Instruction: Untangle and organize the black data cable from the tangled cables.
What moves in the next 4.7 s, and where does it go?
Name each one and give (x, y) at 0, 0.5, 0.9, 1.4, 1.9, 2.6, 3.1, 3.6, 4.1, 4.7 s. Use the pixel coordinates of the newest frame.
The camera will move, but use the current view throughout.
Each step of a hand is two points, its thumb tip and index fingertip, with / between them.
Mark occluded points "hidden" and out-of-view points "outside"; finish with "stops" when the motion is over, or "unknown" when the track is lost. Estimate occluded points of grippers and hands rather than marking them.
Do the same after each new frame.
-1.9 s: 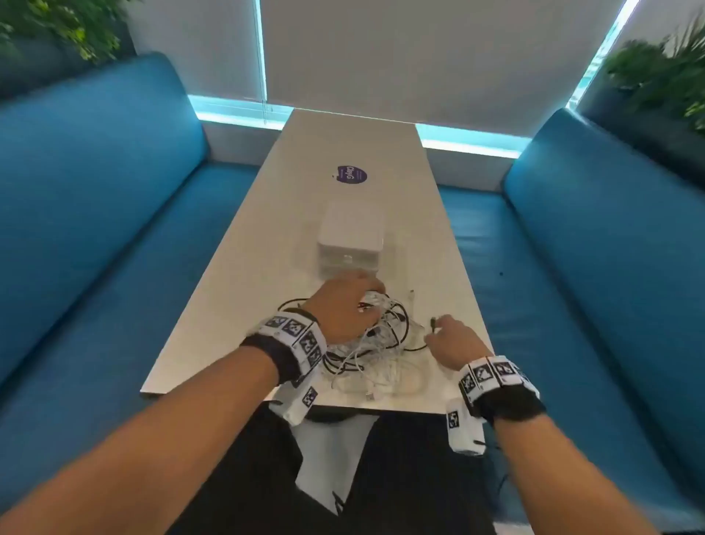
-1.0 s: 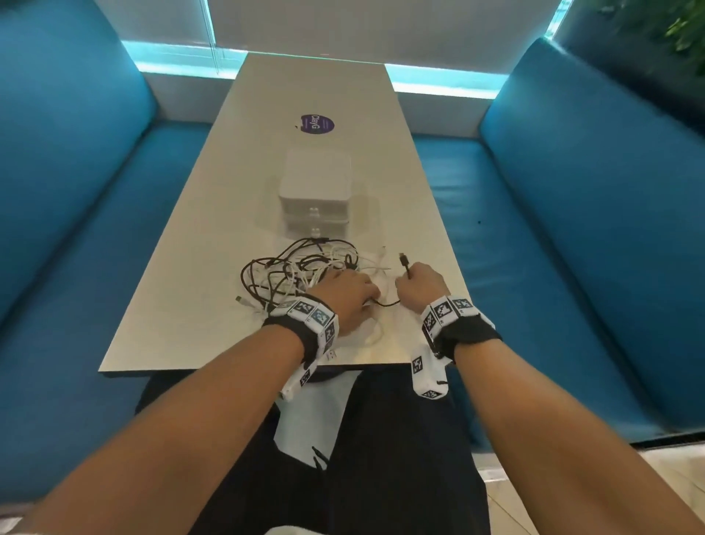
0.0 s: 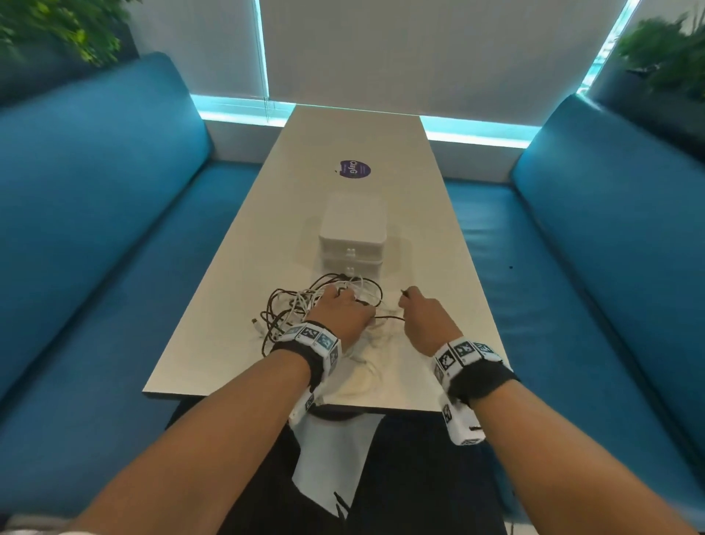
tangle of black and white cables: (312, 312) (315, 311) (312, 314) (314, 317) (316, 316) (328, 319) (336, 320) (334, 319) (345, 326) (354, 323)
black data cable: (391, 318) (384, 315) (394, 306) (425, 303) (439, 294) (462, 303) (475, 307) (456, 314) (473, 320) (472, 327)
left hand: (364, 317)/(364, 323) (361, 310)/(370, 310) (356, 318)/(361, 323) (349, 316)/(357, 320) (357, 328)/(363, 319) (356, 311)/(363, 313) (352, 308)/(350, 305) (356, 310)/(362, 312) (366, 313)/(357, 311) (357, 305)/(372, 295)
right hand: (409, 311)/(405, 307) (381, 317)/(381, 318) (413, 302)/(415, 296) (394, 315)/(395, 319) (380, 310)/(379, 319) (391, 301)/(392, 308) (412, 293)/(411, 297) (378, 305)/(380, 311) (406, 301)/(409, 304) (409, 299)/(412, 302)

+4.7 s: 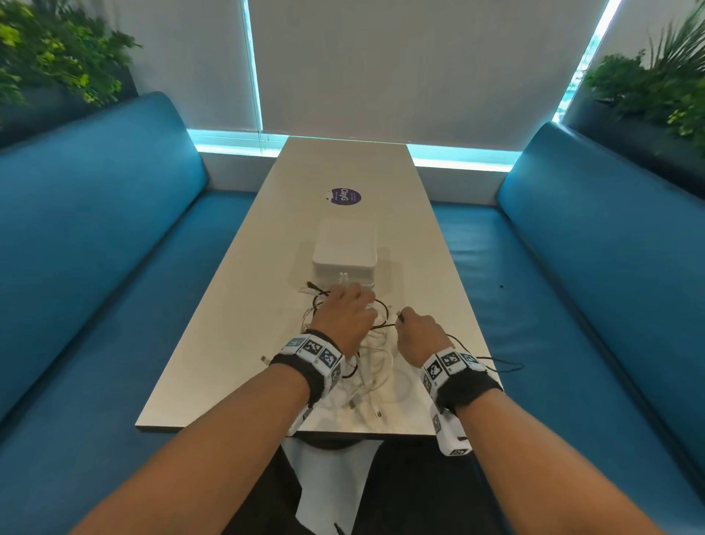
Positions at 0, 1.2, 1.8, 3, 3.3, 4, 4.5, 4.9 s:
tangle of black and white cables: (347, 347) (341, 348) (339, 340) (325, 336) (324, 338) (318, 331) (318, 334) (307, 328)
black data cable: (463, 347) (466, 340) (477, 340) (454, 322) (455, 322) (418, 317) (450, 301) (454, 316)
left hand: (350, 329)/(364, 319) (356, 340)/(356, 341) (359, 347)/(362, 335) (368, 337)/(366, 331) (359, 342)/(361, 339) (342, 341)/(338, 340) (348, 342)/(347, 346) (324, 339)/(324, 337)
right hand: (400, 322)/(404, 324) (383, 326)/(384, 329) (385, 325)/(387, 326) (380, 326)/(384, 336) (379, 326)/(382, 331) (430, 313)/(429, 317) (373, 339)/(367, 343) (461, 330)/(457, 334)

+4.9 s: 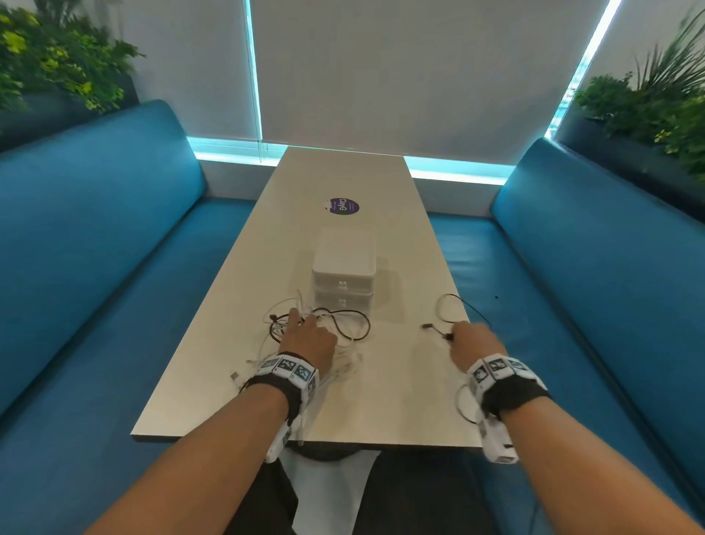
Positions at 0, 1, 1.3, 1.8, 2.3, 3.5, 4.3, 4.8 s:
tangle of black and white cables: (306, 336) (305, 342) (301, 343) (298, 342) (295, 345) (294, 344) (289, 345) (289, 346)
black data cable: (452, 325) (396, 337) (385, 327) (396, 326) (462, 365) (469, 360) (410, 324) (466, 355)
white cable: hidden hidden hidden (378, 344) (361, 331) (372, 328) (385, 336) (363, 336)
left hand: (323, 347)/(323, 346) (353, 352)/(359, 341) (355, 347)/(363, 340) (350, 350)/(355, 357) (365, 358)/(360, 361) (356, 342)/(361, 352) (344, 337)/(351, 339) (339, 337)/(350, 342)
right hand: (459, 340)/(455, 343) (394, 345)/(396, 349) (376, 328)/(367, 342) (399, 336)/(388, 339) (361, 322)/(359, 337) (373, 335)/(374, 344) (412, 325)/(415, 333) (371, 338)/(368, 349)

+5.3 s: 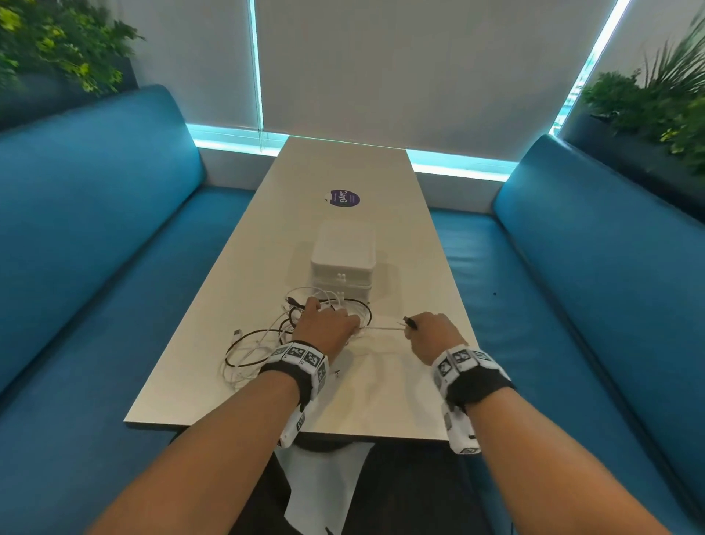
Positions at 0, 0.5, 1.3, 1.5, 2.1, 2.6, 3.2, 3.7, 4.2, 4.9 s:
black data cable: (411, 323) (474, 335) (474, 360) (465, 343) (468, 349) (462, 348) (468, 349) (469, 340) (462, 347) (470, 349)
white cable: (383, 328) (384, 326) (374, 364) (378, 363) (376, 329) (393, 316) (425, 307) (426, 305) (436, 314) (436, 307)
left hand: (341, 324)/(349, 332) (346, 327)/(349, 337) (348, 328)/(355, 340) (352, 331)/(352, 333) (347, 334)/(350, 338) (348, 331)/(353, 339) (349, 333)/(355, 337) (352, 333)/(351, 334) stops
right hand: (410, 327)/(409, 336) (413, 322)/(411, 310) (369, 337)/(374, 346) (364, 334)/(373, 344) (392, 309)/(394, 314) (365, 331)/(364, 341) (388, 319)/(392, 326) (398, 327)/(393, 333) (369, 325)/(368, 328) (386, 315)/(390, 324)

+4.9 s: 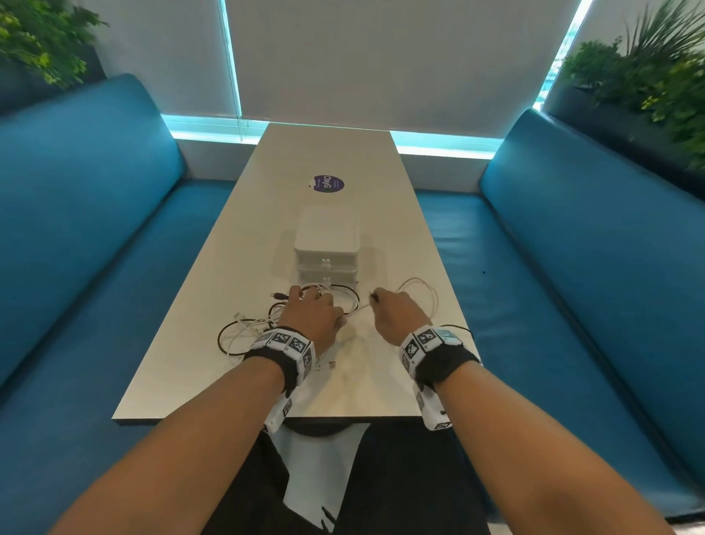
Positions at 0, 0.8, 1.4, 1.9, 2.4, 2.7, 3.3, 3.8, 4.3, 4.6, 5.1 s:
tangle of black and white cables: (275, 322) (279, 323) (282, 322) (283, 324) (283, 324) (285, 323) (284, 320) (288, 322) stops
black data cable: (456, 327) (455, 321) (453, 322) (456, 318) (450, 314) (453, 316) (456, 316) (446, 321) (456, 317) (468, 335) (460, 337)
white cable: (421, 287) (413, 286) (426, 280) (428, 299) (422, 302) (425, 305) (435, 306) (407, 294) (400, 298) (444, 309) (513, 318)
left hand: (343, 315)/(334, 319) (337, 328)/(344, 314) (351, 314)/(346, 314) (343, 325)/(339, 326) (341, 318)/(345, 313) (353, 317)/(343, 311) (336, 327)/(335, 322) (351, 319)/(344, 321) (338, 324)/(333, 331) (333, 321)/(333, 324) (332, 336)/(345, 328)
right hand: (372, 298)/(376, 307) (372, 314)/(374, 326) (374, 306)/(378, 314) (384, 318)/(376, 327) (358, 314)/(367, 320) (368, 311)/(375, 318) (380, 303)/(387, 309) (358, 305)/(353, 287) (386, 326)/(386, 327) (418, 315)/(416, 316) (446, 328)/(441, 330)

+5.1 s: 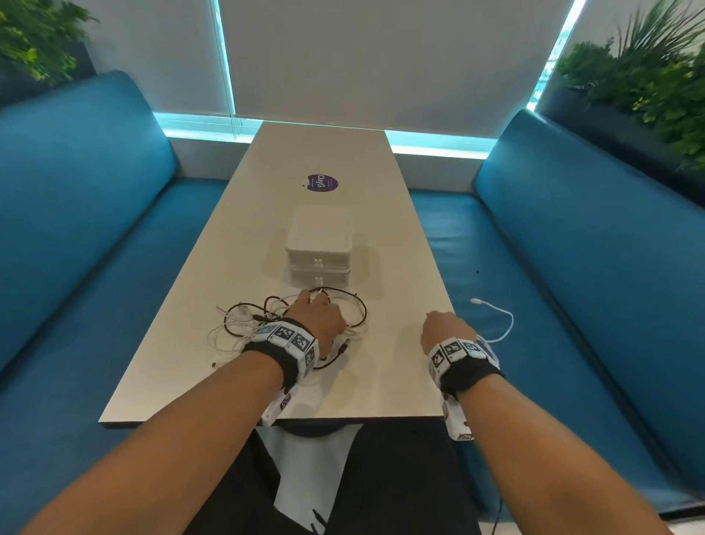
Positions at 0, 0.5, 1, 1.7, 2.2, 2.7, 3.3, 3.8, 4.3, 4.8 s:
tangle of black and white cables: (281, 323) (274, 328) (271, 329) (265, 329) (264, 329) (260, 331) (258, 334) (255, 336) (254, 338) (260, 333)
black data cable: (452, 336) (393, 314) (389, 315) (382, 299) (368, 295) (453, 326) (445, 330) (458, 335) (448, 337) (453, 331)
white cable: (504, 318) (478, 347) (478, 349) (470, 345) (479, 351) (480, 338) (471, 336) (478, 331) (466, 338) (463, 331)
white cable: hidden hidden hidden (374, 335) (362, 323) (371, 330) (356, 325) (373, 339) (356, 323) (369, 318)
left hand: (324, 336)/(337, 328) (355, 342)/(355, 338) (358, 340)/(360, 340) (362, 340)/(362, 341) (360, 342)/(355, 348) (339, 328)/(339, 332) (332, 331)/(343, 333) (331, 329)/(333, 330) (338, 328)/(344, 321) (334, 337)/(338, 322)
right hand: (438, 328)/(433, 330) (393, 325)/(396, 325) (386, 325)/(387, 329) (377, 302)/(376, 315) (356, 296)/(354, 316) (395, 315)/(397, 314) (356, 328)/(358, 335) (405, 320)/(405, 313) (359, 325)/(355, 331) (384, 314)/(390, 316)

